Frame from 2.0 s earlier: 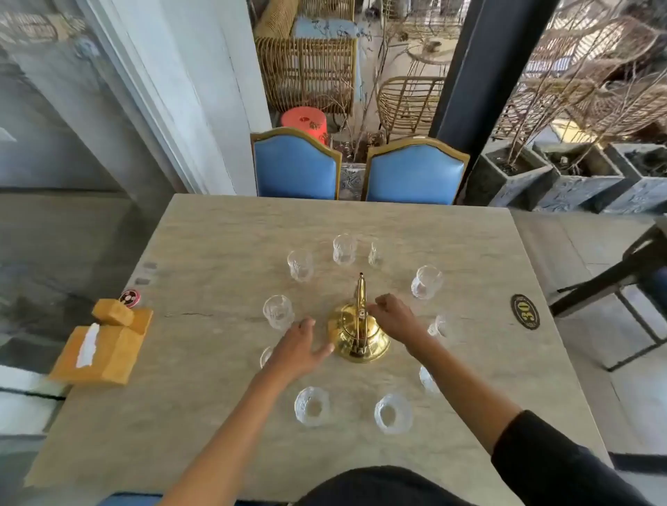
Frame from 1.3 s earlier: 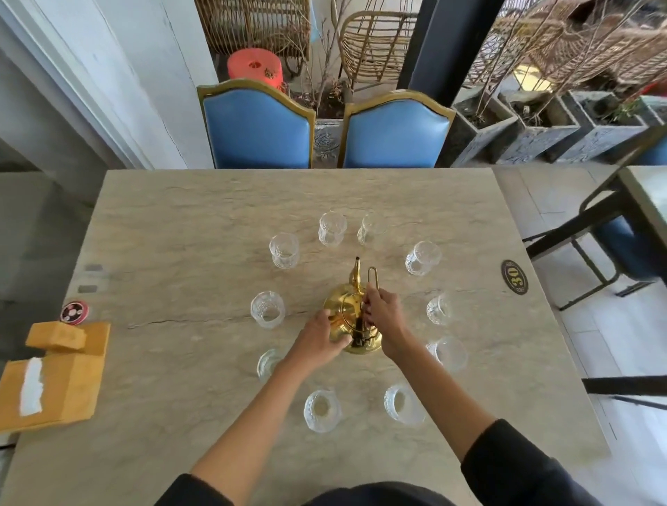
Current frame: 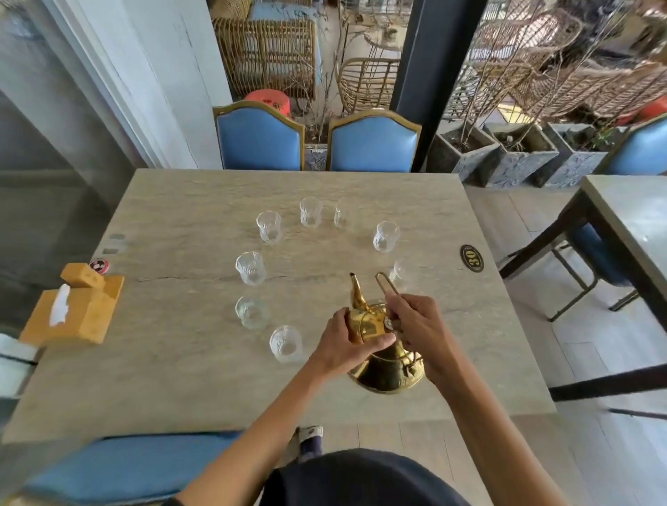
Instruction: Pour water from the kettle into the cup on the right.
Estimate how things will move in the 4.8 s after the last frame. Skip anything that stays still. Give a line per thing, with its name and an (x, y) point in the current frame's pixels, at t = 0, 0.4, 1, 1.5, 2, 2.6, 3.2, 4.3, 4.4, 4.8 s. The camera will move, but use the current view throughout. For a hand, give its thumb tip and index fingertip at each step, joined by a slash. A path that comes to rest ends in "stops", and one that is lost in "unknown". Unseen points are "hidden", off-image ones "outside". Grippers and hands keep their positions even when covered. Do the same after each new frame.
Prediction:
golden kettle: (384, 354) (409, 411) (417, 425) (421, 429) stops
left hand: (395, 338)/(355, 312) (414, 396)/(378, 371) (422, 402)/(387, 385) (425, 406)/(391, 391) stops
right hand: (387, 292)/(387, 321) (408, 346)/(408, 378) (405, 351)/(404, 383) (403, 355)/(406, 384) (402, 355)/(404, 383) stops

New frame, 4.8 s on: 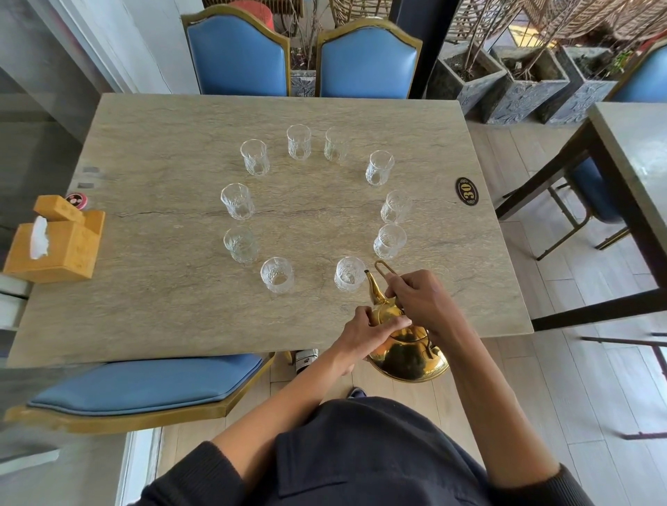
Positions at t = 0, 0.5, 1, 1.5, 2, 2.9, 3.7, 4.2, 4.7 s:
golden kettle: (404, 343) (402, 344) (395, 331) (410, 302) (427, 290) (435, 289) stops
left hand: (409, 321)/(379, 314) (406, 321)/(377, 314) (406, 318)/(367, 304) (423, 288)/(394, 276) (440, 271)/(409, 274) (445, 271)/(414, 278) (443, 273)/(415, 280) (441, 270)/(415, 279) (442, 266)/(414, 278)
right hand: (387, 272)/(388, 302) (385, 276)/(384, 303) (391, 273)/(391, 301) (419, 239)/(416, 270) (428, 225)/(427, 253) (431, 223)/(429, 252) (430, 226)/(432, 255) (430, 223)/(429, 253) (428, 221)/(426, 248)

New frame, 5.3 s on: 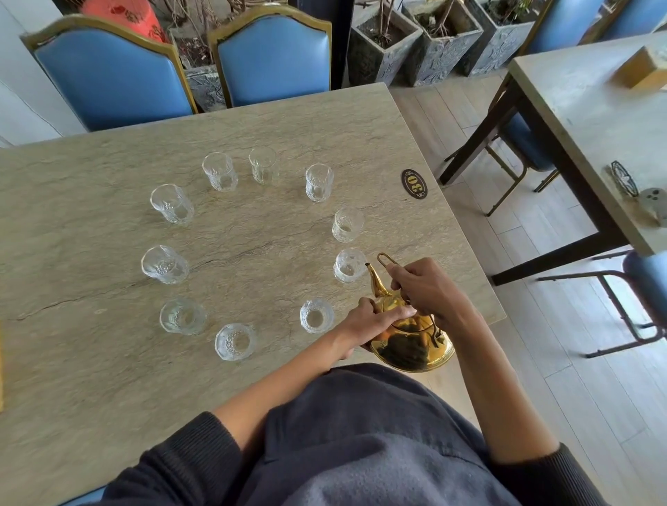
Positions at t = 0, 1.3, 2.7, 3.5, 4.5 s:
golden kettle: (410, 331) (404, 315) (419, 255) (423, 259) (426, 260)
left hand: (415, 309)/(387, 308) (414, 293)/(370, 286) (414, 234)/(389, 251) (419, 235)/(391, 252) (422, 238)/(394, 253)
right hand: (389, 264)/(391, 293) (401, 249)/(401, 275) (390, 196)/(400, 221) (393, 197)/(403, 224) (394, 198)/(404, 225)

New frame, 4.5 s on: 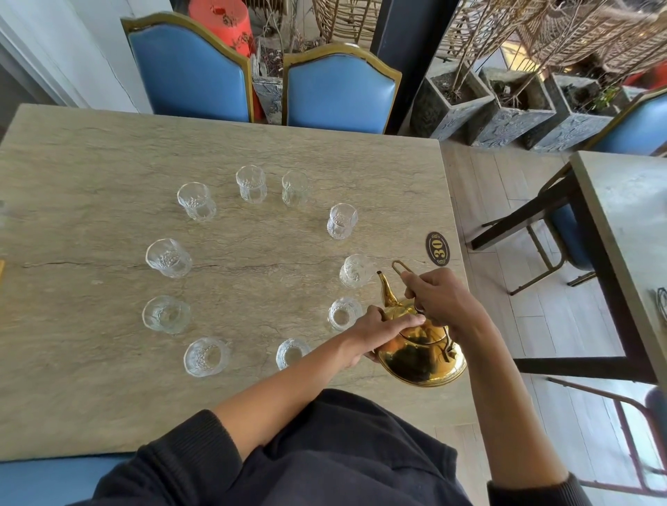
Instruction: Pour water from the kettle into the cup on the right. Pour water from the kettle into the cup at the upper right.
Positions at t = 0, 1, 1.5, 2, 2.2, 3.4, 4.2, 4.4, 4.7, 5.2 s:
golden kettle: (419, 343) (421, 344) (421, 343) (418, 342) (412, 340) (377, 261) (379, 263) stops
left hand: (422, 317)/(391, 319) (423, 317)/(396, 319) (427, 316)/(397, 320) (425, 315)/(393, 320) (422, 314)/(385, 315) (381, 235)/(361, 243) (382, 235)/(364, 248) (384, 236)/(365, 249) stops
right hand: (403, 272)/(405, 302) (404, 270)/(407, 300) (404, 270)/(406, 301) (402, 272)/(405, 301) (401, 271)/(404, 302) (375, 192)/(368, 209) (376, 193)/(369, 208) stops

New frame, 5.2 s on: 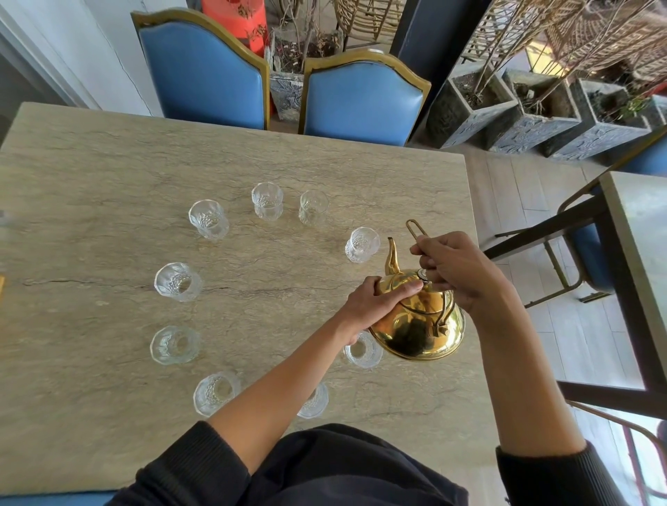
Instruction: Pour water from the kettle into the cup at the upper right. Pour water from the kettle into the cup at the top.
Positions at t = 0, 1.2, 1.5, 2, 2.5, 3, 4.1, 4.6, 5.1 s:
golden kettle: (416, 316) (419, 316) (419, 315) (420, 315) (420, 315) (409, 312) (324, 261) (325, 257) (330, 256)
left hand: (421, 285)/(393, 286) (421, 283)/(393, 284) (424, 284)/(394, 284) (423, 283)/(395, 284) (425, 284)/(397, 287) (419, 285)/(390, 282) (334, 230)/(316, 232) (333, 226)/(320, 240) (337, 224)/(324, 242)
right hand: (419, 238)/(409, 255) (420, 238)/(412, 257) (420, 237)/(412, 255) (420, 237)/(412, 255) (420, 237)/(411, 256) (419, 245)/(411, 259) (329, 188)/(321, 199) stops

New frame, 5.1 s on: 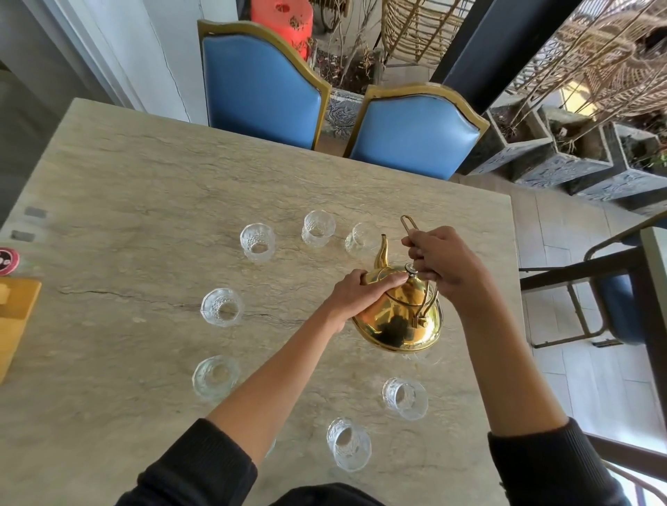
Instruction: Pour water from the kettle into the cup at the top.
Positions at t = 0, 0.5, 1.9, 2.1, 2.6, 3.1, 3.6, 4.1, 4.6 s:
golden kettle: (397, 308) (403, 306) (415, 305) (416, 305) (418, 304) (416, 304) (415, 305) (414, 305) (404, 304)
left hand: (407, 274)/(381, 284) (412, 272)/(385, 277) (422, 270)/(394, 277) (422, 269)/(394, 279) (417, 267)/(393, 279) (416, 267)/(391, 281) (420, 270)/(392, 281) (419, 270)/(391, 283) (413, 271)/(387, 278)
right hand: (410, 235)/(402, 247) (416, 230)/(406, 242) (423, 224)/(416, 239) (424, 223)/(417, 239) (427, 223)/(417, 236) (424, 223)/(415, 238) (422, 221)/(414, 239) (421, 224)/(413, 239) (417, 232)/(410, 243)

